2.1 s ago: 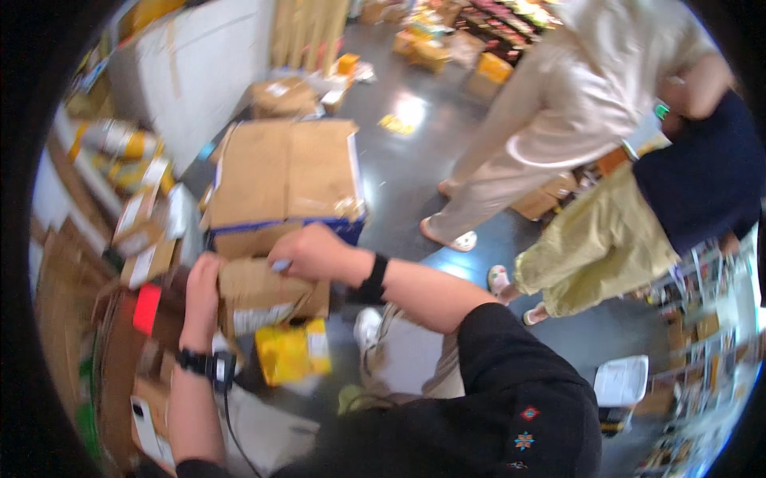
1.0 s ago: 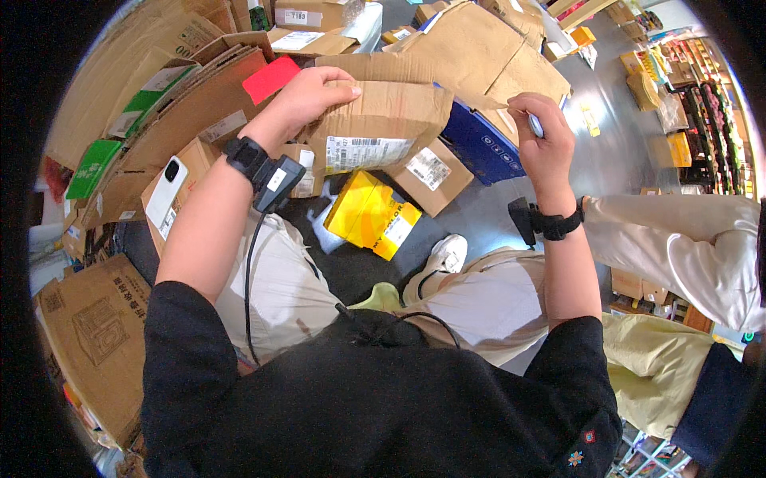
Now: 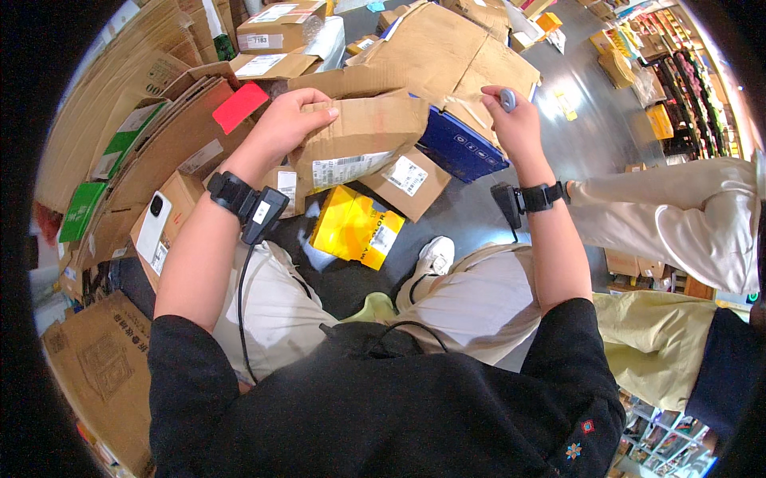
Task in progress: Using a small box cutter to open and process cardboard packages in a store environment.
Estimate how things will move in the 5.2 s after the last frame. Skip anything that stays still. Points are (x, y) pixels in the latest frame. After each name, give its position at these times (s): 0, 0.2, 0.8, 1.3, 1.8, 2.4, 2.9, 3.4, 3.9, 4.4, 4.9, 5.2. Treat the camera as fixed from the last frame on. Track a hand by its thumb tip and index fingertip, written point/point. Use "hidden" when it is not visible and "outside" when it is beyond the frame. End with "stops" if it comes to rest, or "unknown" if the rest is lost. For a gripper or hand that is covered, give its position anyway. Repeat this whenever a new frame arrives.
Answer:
small taped cardboard box with shipping label: (353, 131) (336, 135) (344, 136) (340, 135) (335, 135) (337, 135) (335, 136) (339, 135) (372, 119) (383, 109) (389, 100) (386, 103)
small light-blue box cutter: (507, 100) (526, 105) (511, 135) (543, 131) (505, 141) (499, 145) (514, 134) (529, 123) (463, 120) (462, 134) (492, 106) (478, 113)
left hand: (337, 108)/(332, 111) (328, 109)/(324, 111) (330, 112)/(322, 113) (326, 108)/(319, 112) (323, 111)/(314, 113) (323, 110)/(316, 113) (321, 112)/(313, 115) (320, 111)/(315, 114) (335, 109)/(337, 105) (351, 118)/(364, 100) (348, 127)/(339, 79) (346, 104)/(342, 77)
right hand: (486, 93)/(488, 90) (513, 99)/(514, 97) (512, 135)/(516, 134) (537, 125)/(542, 129) (504, 140)/(509, 140) (501, 147)/(503, 141) (499, 148)/(498, 141) (511, 120)/(527, 126) (434, 130)/(440, 104) (434, 143)/(442, 128) (458, 101)/(463, 101) (437, 125)/(445, 101)

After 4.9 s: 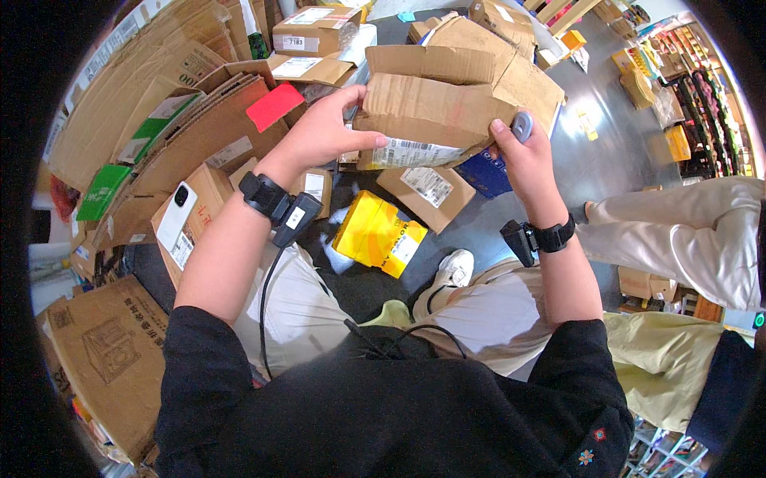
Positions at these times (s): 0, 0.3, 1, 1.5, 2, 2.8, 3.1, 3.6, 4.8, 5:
small taped cardboard box with shipping label: (425, 112) (422, 116) (414, 146) (408, 156) (392, 149) (418, 140) (401, 145) (439, 147) (410, 145) (410, 149)
small light-blue box cutter: (522, 125) (508, 132) (519, 135) (519, 137) (454, 137) (504, 128) (465, 139) (487, 133) hidden hidden
left hand: (385, 136)/(377, 88) (384, 114)/(380, 86) (391, 149)/(399, 110) (385, 153)/(402, 153) (393, 198)/(413, 200) (402, 191)/(413, 183) (406, 200)/(419, 197) (405, 148)/(412, 121) (397, 165)/(402, 152) (417, 149)/(415, 153)
right hand: (491, 118)/(495, 119) (469, 140)/(477, 117) (476, 138)/(482, 121) (490, 141)/(489, 139) (430, 148)/(464, 128) (489, 122)/(490, 125) (444, 138)/(452, 131) (455, 140)/(458, 124) (477, 139)/(486, 132) (471, 137)/(482, 128)

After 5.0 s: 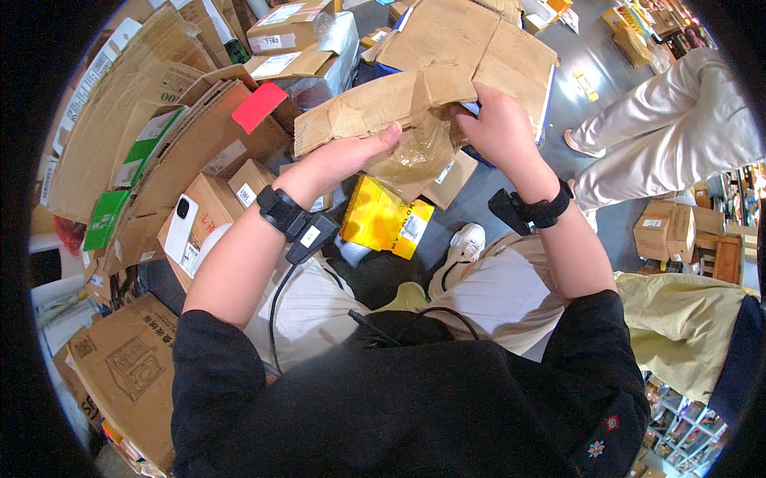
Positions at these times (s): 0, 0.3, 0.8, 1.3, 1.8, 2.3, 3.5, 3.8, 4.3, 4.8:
small taped cardboard box with shipping label: (397, 127) (395, 144) (385, 136) (371, 126) (376, 119) (374, 122) (361, 124) (341, 125) (347, 113) (349, 113)
small light-blue box cutter: hidden (460, 107) (454, 118) (470, 119) (456, 120) (450, 117) (453, 114) (442, 115) stops
left hand: (402, 125)/(404, 130) (401, 127)/(419, 133) (412, 133)/(415, 133) (386, 105)/(399, 115) (405, 119)/(415, 115) (402, 113)/(413, 114) (368, 94)/(389, 90) (393, 114)/(397, 100) (394, 122)/(401, 105) (398, 116)/(402, 103)
right hand: (459, 106)/(470, 96) (451, 113)/(461, 107) (450, 120)/(449, 104) (457, 105)/(461, 88) (436, 124)/(438, 112) (452, 121)/(443, 107) (429, 117)/(436, 106) (405, 121)/(444, 97) (411, 121)/(444, 101) (416, 127)/(434, 119)

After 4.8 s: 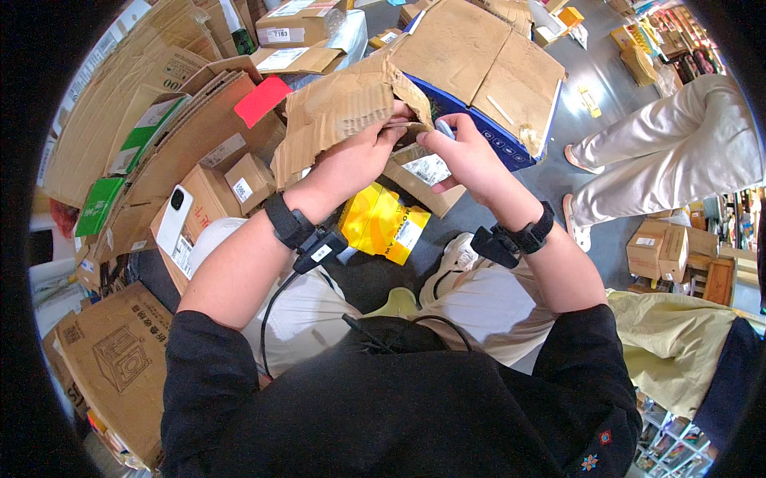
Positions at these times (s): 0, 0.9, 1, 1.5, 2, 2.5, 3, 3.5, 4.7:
small taped cardboard box with shipping label: (353, 116) (337, 111) (342, 105) (360, 102) (371, 109) (368, 108) (371, 107) (367, 106) (404, 159)
small light-blue box cutter: (444, 129) (441, 123) (459, 119) (465, 143) (456, 148) (451, 157) (452, 149) (451, 159) (452, 158)
left hand: (404, 123)/(408, 109) (383, 136)/(372, 117) (381, 137)/(372, 114) (387, 159)/(375, 133) (396, 167)/(391, 138) (392, 166)/(389, 137) (396, 170)/(393, 140) (389, 162)/(389, 135) (385, 210)/(388, 189)
right hand: (421, 136)/(438, 127) (432, 127)/(431, 122) (456, 128)/(446, 117) (462, 149)/(460, 140) (449, 155)/(454, 149) (443, 160)/(450, 161) (442, 154)/(451, 154) (441, 163)/(450, 162) (433, 176)/(437, 161)

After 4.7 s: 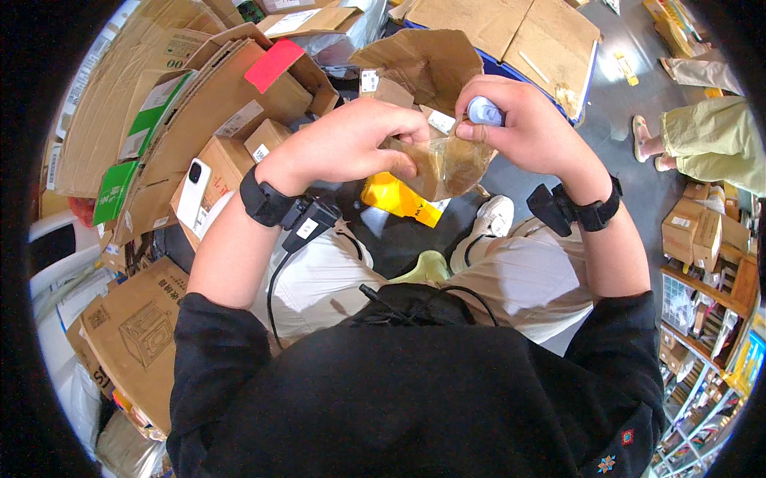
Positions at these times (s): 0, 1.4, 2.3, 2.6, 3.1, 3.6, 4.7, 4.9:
small taped cardboard box with shipping label: (429, 114) (364, 66) (372, 79) (367, 81) (373, 84) (367, 79) (387, 81) (386, 82)
small light-blue box cutter: (483, 112) (464, 133) (458, 123) (463, 130) (459, 129) (454, 128) (462, 107) (463, 109)
left hand: (408, 169)/(411, 147) (406, 126)/(400, 111) (417, 142)/(405, 127) (411, 129)/(388, 111) (418, 137)/(405, 121) (414, 138)/(398, 121) stops
right hand: (462, 132)/(466, 116) (459, 134)/(482, 136) (454, 129)/(471, 125) (462, 132)/(480, 134) unknown

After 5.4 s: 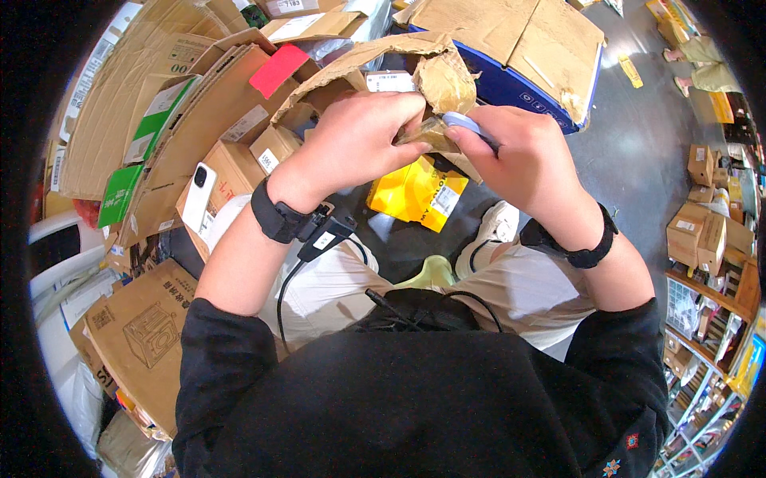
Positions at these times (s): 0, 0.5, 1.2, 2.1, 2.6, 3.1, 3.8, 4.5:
small taped cardboard box with shipping label: (385, 91) (414, 104) (431, 130) (425, 132) (428, 151) (445, 170) (461, 158) (417, 166)
small light-blue box cutter: (463, 123) (508, 79) (472, 104) (484, 118) (478, 121) (501, 94) (509, 82) (467, 132)
left hand: (422, 145)/(399, 127) (407, 108)/(401, 87) (417, 100)/(413, 98) (434, 116)/(430, 97) (431, 103)/(430, 94) (427, 115)/(438, 105) (435, 139)/(451, 128) (439, 135)/(432, 131)
right hand: (454, 131)/(473, 126) (508, 93)/(510, 76) (470, 118)/(477, 110) (496, 117)/(481, 106) (480, 121)/(476, 114) (469, 114)/(479, 119) (481, 95)/(486, 100) (474, 125)/(458, 118)

